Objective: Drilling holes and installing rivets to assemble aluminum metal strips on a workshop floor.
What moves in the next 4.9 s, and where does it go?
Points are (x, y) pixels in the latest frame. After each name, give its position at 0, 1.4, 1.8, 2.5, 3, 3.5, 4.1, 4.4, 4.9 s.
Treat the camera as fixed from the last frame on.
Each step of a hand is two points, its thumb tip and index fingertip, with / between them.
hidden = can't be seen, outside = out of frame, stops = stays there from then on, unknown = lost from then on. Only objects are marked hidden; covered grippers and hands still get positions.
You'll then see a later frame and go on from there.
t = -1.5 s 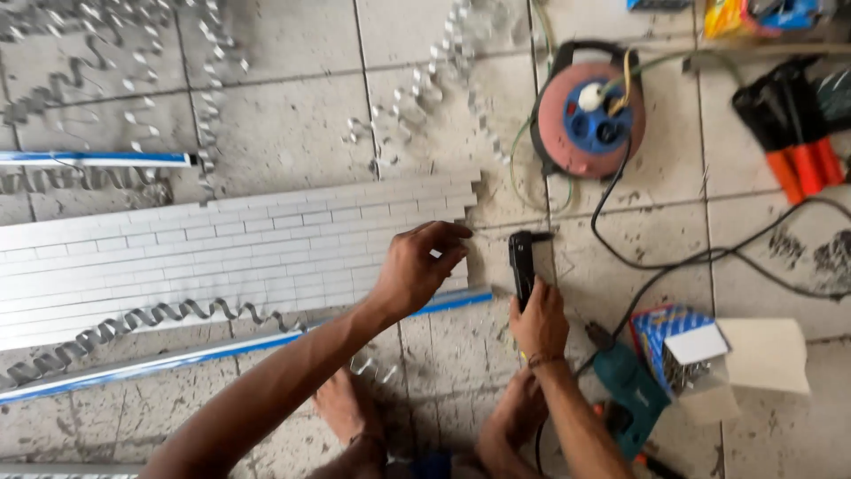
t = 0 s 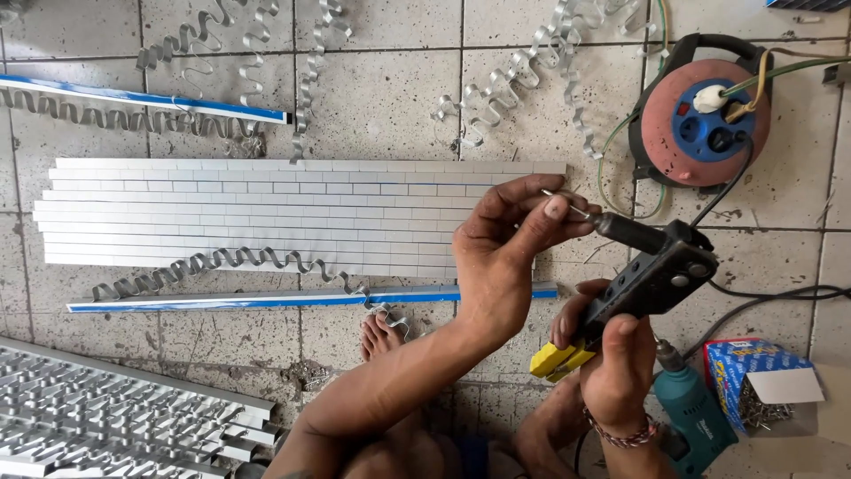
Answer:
hand rivet gun with yellow grips: (636, 293) (557, 319) (559, 310) (541, 310) (572, 293) (558, 294) (567, 309) (553, 333) (534, 329)
aluminum bar with blue film: (312, 298) (312, 298) (312, 298) (371, 291) (389, 294) (372, 296) (357, 292) stops
wavy aluminum strip: (246, 258) (246, 258) (276, 269) (345, 302) (363, 291) (367, 306) (354, 302) stops
small blind rivet: (569, 205) (526, 260) (521, 258) (514, 254) hidden hidden hidden hidden hidden
left hand: (555, 209)/(554, 181) (451, 329)/(452, 306) (406, 344)/(414, 339) (491, 303)/(487, 297) (493, 302)/(495, 293) (498, 294)/(501, 282) stops
right hand: (630, 318)/(585, 287) (538, 328)/(544, 305) (538, 308)/(550, 275) (524, 314)/(533, 288) (557, 291)/(570, 267) (543, 296)/(552, 273) (546, 314)/(550, 292) (542, 339)/(553, 328) (523, 336)/(546, 327)

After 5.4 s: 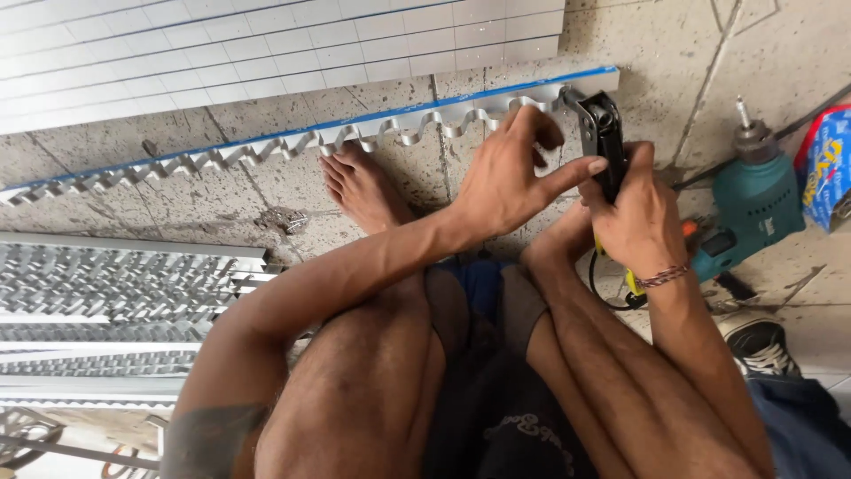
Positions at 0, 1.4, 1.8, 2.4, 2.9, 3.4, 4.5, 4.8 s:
hand rivet gun with yellow grips: (606, 166) (604, 232) hidden hidden hidden (580, 278) (567, 249) (571, 249)
aluminum bar with blue film: (306, 133) (247, 180) (324, 179) (338, 165) (263, 214) (196, 249) (286, 179) (304, 163)
wavy aluminum strip: (279, 149) (199, 206) (309, 196) (331, 176) (248, 235) (173, 268) (278, 191) (298, 175)
left hand: (594, 166)/(555, 143) (611, 200)/(618, 193) (617, 204)/(620, 187) (485, 267)/(472, 248) (490, 241)/(500, 229) (562, 252)/(562, 262) (558, 217)/(565, 221) (572, 224)/(581, 223)
right hand: (591, 183)/(622, 161) (590, 264)/(612, 272) unknown

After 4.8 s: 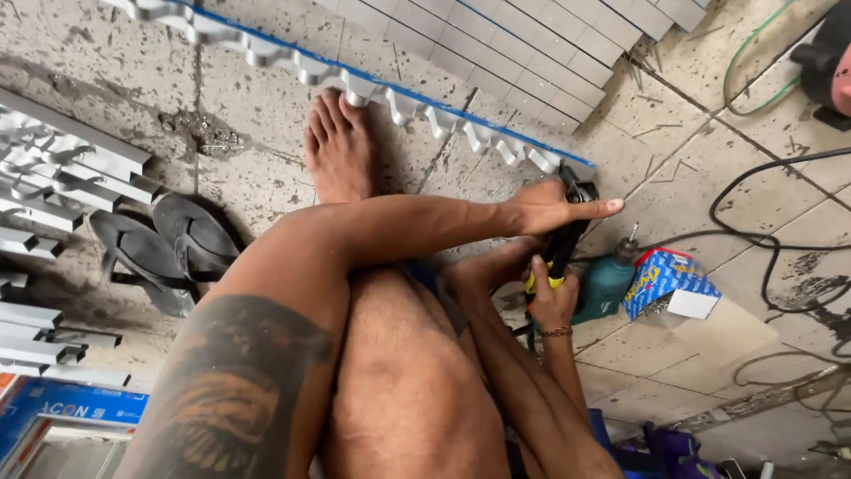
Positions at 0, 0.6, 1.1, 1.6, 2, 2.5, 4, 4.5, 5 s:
hand rivet gun with yellow grips: (562, 239) (599, 248) (639, 265) (537, 288) (520, 304) (499, 341) hidden hidden hidden
aluminum bar with blue film: (332, 67) (378, 64) (378, 64) (258, 146) (239, 159) (199, 133) outside outside outside
wavy aluminum strip: (326, 77) (371, 72) (371, 72) (256, 153) (240, 163) (226, 142) outside outside outside
left hand: (617, 211)/(580, 218) (677, 212)/(632, 240) (584, 242)/(580, 198) (286, 177)/(279, 147) (283, 180)/(279, 162) (78, 109)/(36, 75) (246, 209)/(243, 162) (235, 206)/(230, 159) (253, 214)/(230, 157)
right hand: (533, 255)/(536, 278) (554, 280)/(547, 282) (582, 315)/(575, 318) (515, 286)/(550, 262) (501, 259)/(525, 238) (461, 258)/(479, 234) outside outside outside

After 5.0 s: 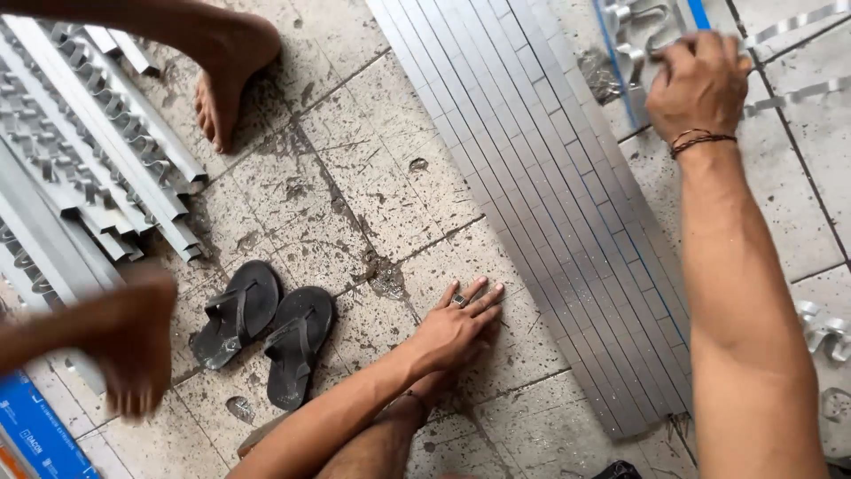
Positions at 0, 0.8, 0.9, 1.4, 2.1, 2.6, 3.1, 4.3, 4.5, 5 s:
aluminum bar with blue film: (697, 16) (695, 29) (682, 25) (652, 15) outside outside (628, 64) (545, 48) (538, 72) outside
wavy aluminum strip: (665, 24) (667, 35) (668, 26) hidden hidden hidden (591, 79) (575, 55) (565, 79) outside
blue-filmed aluminum bar with wavy strip attached: (625, 56) (626, 42) (641, 33) (602, 29) outside outside (602, 78) (484, 46) (480, 38) outside
left hand: (488, 346)/(503, 304) (489, 343)/(503, 302) (488, 343)/(502, 303) (482, 338)/(499, 306) (478, 331)/(499, 308) (476, 335)/(502, 311) (482, 335)/(504, 309) (484, 249)/(465, 220) (486, 237)/(464, 197) (568, 34)/outside
right hand: (685, 58)/(670, 51) (698, 79)/(748, 24) (692, 65)/(736, 32) (666, 76)/(671, 28) (562, 44)/(624, 21) (628, 73)/(642, 76) (620, 248)/(606, 233) (521, 269)/(509, 299) (520, 281)/(507, 311) (686, 88)/(642, 142)

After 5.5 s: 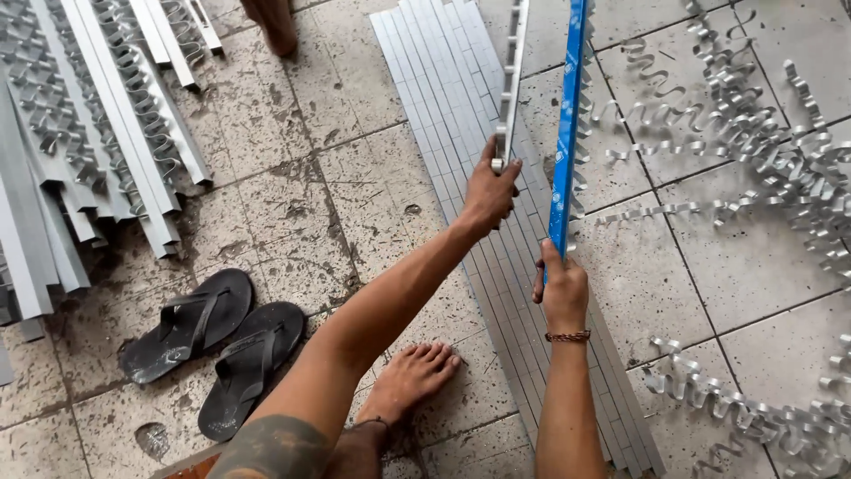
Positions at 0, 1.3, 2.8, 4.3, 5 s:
aluminum bar with blue film: (568, 126) (558, 221) (582, 226) hidden hidden
wavy aluminum strip: (584, 126) hidden (581, 232) hidden hidden
blue-filmed aluminum bar with wavy strip attached: (512, 80) (585, 131) (578, 215) hidden hidden
left hand: (517, 162)/(494, 139) (601, 215)/(569, 183) (568, 191)/(596, 223) (532, 319)/(528, 301) (521, 305)/(518, 294)
right hand: (549, 242)/(539, 269) (608, 340)/(631, 337) (539, 335)/(564, 338) unknown

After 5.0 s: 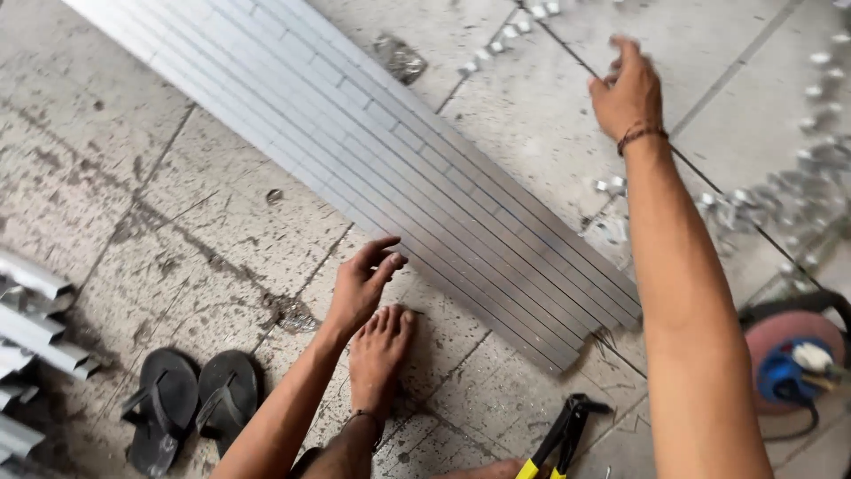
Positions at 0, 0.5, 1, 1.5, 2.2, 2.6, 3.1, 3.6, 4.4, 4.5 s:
loose wavy aluminum strip: (512, 32) outside (634, 96) (674, 105) (800, 295) (818, 321) (833, 477) (474, 333) (424, 335) (398, 297)
left hand: (400, 260)/(399, 241) (385, 256)/(383, 236) (409, 252)/(411, 232) (414, 257)/(418, 236) (440, 276)/(443, 249) (470, 303)/(490, 268) (481, 322)/(496, 276) (420, 322)/(439, 240) (432, 410)/(425, 380) (419, 351)/(400, 318)
right hand: (599, 83)/(614, 47) outside (594, 122)/(619, 97) (624, 154)/(644, 125) (803, 289)/(799, 242) (812, 336)/(794, 300) (805, 434)/(804, 401) (568, 463)/(570, 441) (520, 436)/(513, 408) (527, 442)/(521, 408)

